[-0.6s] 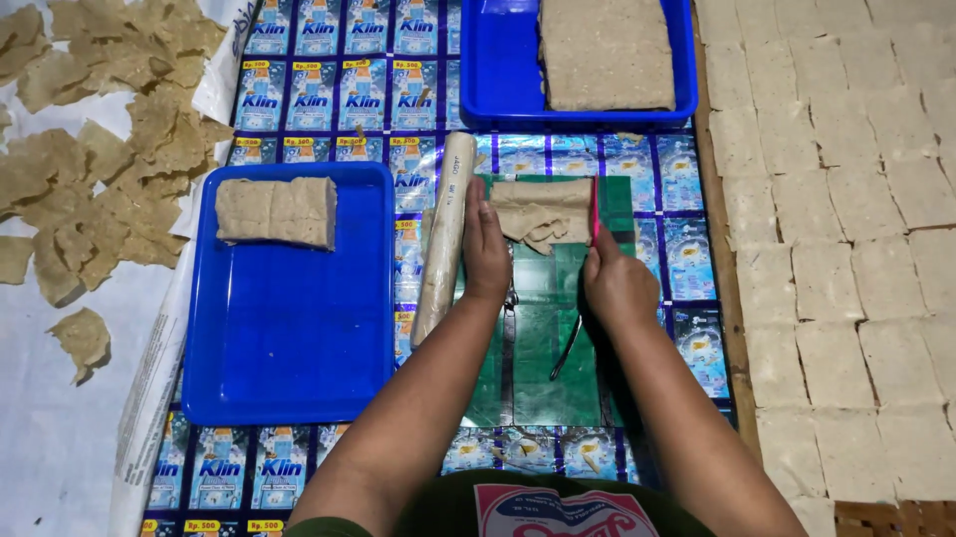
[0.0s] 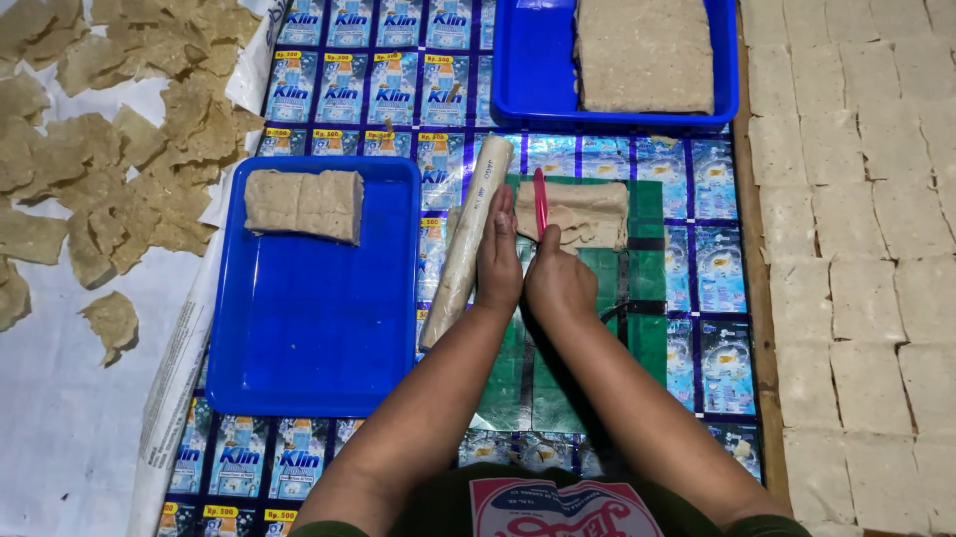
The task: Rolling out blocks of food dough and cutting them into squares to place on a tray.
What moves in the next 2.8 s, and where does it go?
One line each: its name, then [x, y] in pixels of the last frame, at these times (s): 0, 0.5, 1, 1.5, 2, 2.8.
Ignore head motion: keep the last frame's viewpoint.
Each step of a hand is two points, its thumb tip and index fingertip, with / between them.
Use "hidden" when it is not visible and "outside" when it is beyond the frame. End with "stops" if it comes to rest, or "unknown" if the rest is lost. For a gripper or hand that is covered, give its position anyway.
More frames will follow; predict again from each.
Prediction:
pink plastic spatula: [541, 218] [531, 248] [643, 266] [631, 246] [591, 254] [556, 354]
white pipe rolling pin: [466, 242] [466, 242] [466, 242] [466, 242] [474, 230] [581, 229]
left hand: [500, 216]/[501, 186] [518, 237]/[505, 206] [602, 234]/[629, 198] [541, 246]/[541, 194] [475, 287]/[439, 236] [559, 231]/[561, 183]
right hand: [542, 253]/[547, 247] [536, 274]/[539, 268] [640, 291]/[636, 281] [642, 276]/[617, 237] [607, 290]/[578, 246] [616, 180]/[627, 148]

